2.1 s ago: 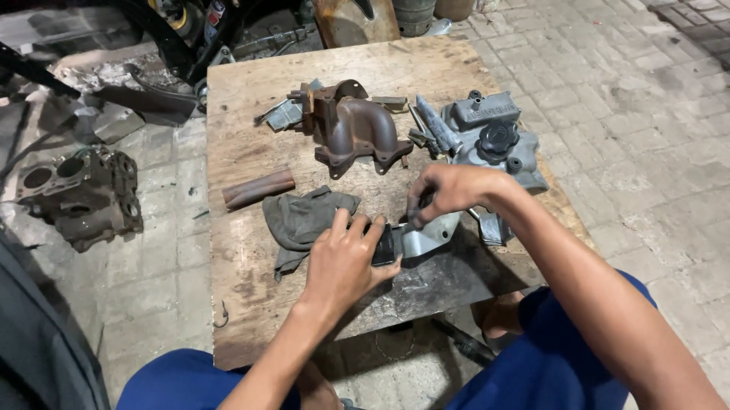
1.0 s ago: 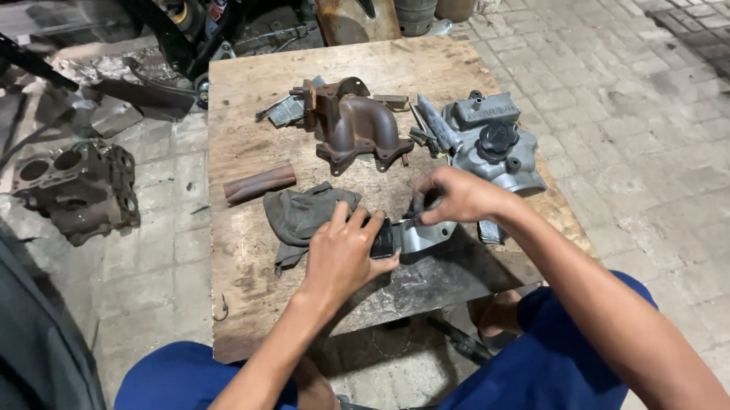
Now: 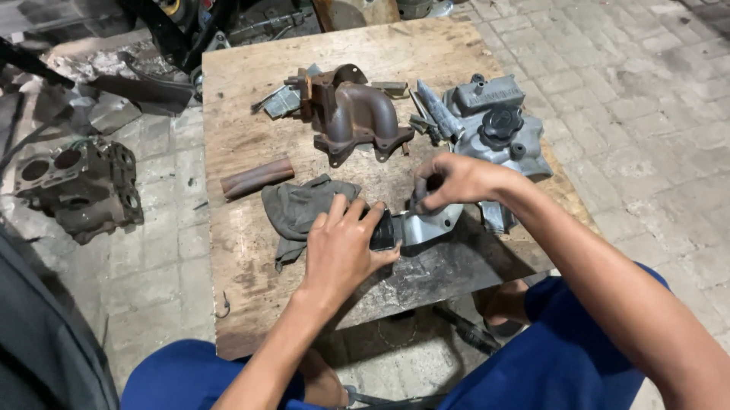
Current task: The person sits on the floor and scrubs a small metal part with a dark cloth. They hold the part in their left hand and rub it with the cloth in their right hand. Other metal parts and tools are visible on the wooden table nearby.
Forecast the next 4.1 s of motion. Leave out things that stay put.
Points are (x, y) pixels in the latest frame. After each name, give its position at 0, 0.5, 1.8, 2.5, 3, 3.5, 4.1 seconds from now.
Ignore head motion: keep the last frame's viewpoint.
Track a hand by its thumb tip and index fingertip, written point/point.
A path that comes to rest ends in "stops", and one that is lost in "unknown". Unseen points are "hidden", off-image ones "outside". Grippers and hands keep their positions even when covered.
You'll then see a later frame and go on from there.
right hand: (421, 207)/(420, 200) (412, 222)/(414, 202) (423, 216)/(424, 209) (419, 217)/(420, 209) (410, 216)/(416, 208) (411, 196)/(408, 182) (422, 213)/(416, 206)

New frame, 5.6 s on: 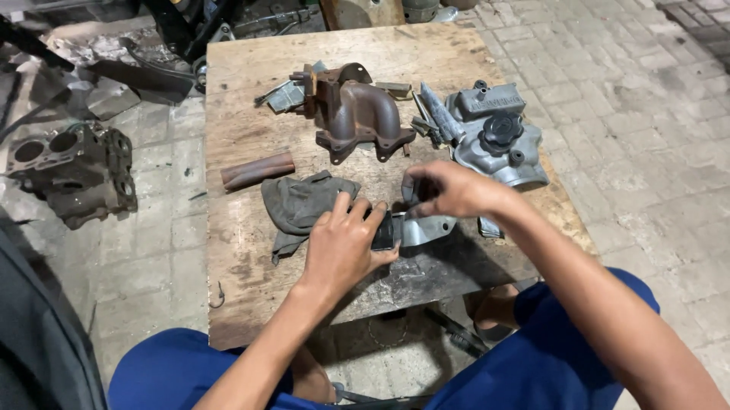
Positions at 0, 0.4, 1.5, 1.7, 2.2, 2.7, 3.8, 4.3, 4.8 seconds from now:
right hand: (414, 217)/(405, 191) (406, 224)/(400, 186) (425, 209)/(416, 199) (426, 210)/(418, 196) (419, 212)/(417, 198) (426, 213)/(422, 201) (423, 211)/(419, 201) (414, 214)/(414, 193) (407, 215)/(411, 185)

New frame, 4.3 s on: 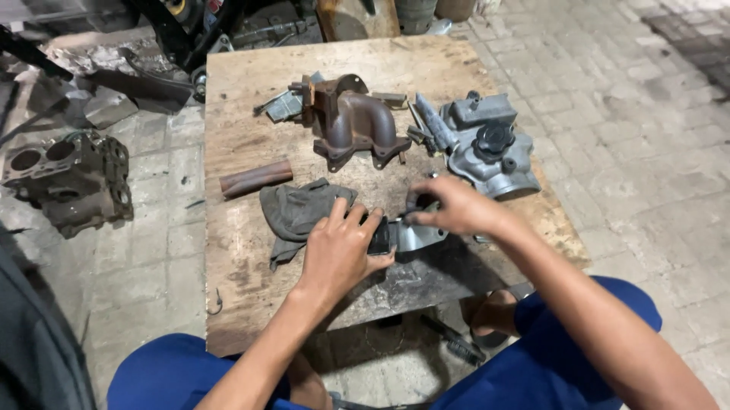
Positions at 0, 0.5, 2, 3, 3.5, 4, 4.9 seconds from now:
small dark scrubbing cloth: (416, 205) (414, 201) (420, 211) (434, 212) (447, 201) (430, 230) (437, 230)
right hand: (410, 220)/(410, 200) (403, 221)/(407, 191) (416, 232)/(407, 197) (425, 220)/(423, 207) (442, 210)/(434, 197) (426, 246)/(419, 236) (434, 248)/(427, 239)

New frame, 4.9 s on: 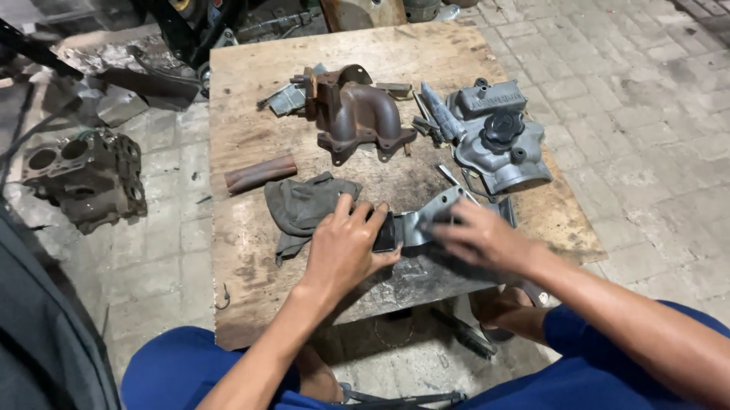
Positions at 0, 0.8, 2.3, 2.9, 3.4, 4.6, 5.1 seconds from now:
small dark scrubbing cloth: (441, 223) (422, 237) (431, 218) (424, 246) (449, 214) (439, 211) (422, 229)
right hand: (439, 242)/(431, 233) (425, 247)/(419, 239) (424, 233)/(418, 226) (425, 251)/(419, 248) (444, 228)/(437, 230) (433, 234)/(424, 221) (420, 235)/(415, 226)

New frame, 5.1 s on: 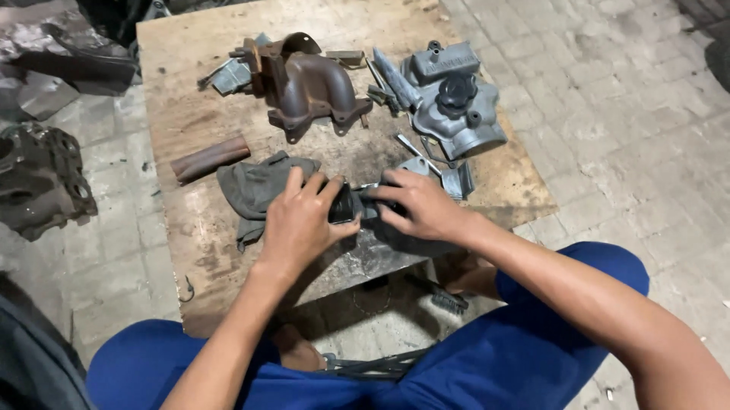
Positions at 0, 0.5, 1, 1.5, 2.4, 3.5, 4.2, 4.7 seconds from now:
small dark scrubbing cloth: (382, 202) (381, 189) (396, 220) (394, 193) (388, 182) (383, 183) (389, 181) (389, 194)
right hand: (380, 208)/(375, 199) (379, 199)/(375, 182) (388, 225)/(382, 219) (396, 203)/(385, 183) (382, 202)/(380, 192) (377, 205)/(370, 195) (383, 210)/(370, 193) (387, 231)/(374, 217)

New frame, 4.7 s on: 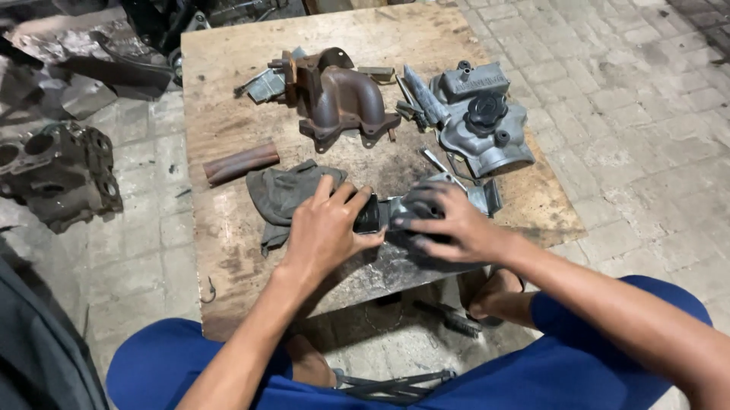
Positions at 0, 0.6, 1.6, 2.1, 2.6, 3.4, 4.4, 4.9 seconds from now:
small dark scrubbing cloth: (417, 208) (421, 199) (413, 199) (413, 197) (412, 213) (408, 196) (401, 201) (401, 201)
right hand: (415, 246)/(401, 230) (411, 221)/(398, 203) (409, 231)/(400, 217) (408, 228)/(395, 211) (409, 238)/(402, 232) (405, 214)/(400, 184) (401, 220)/(394, 180) (403, 240)/(392, 181)

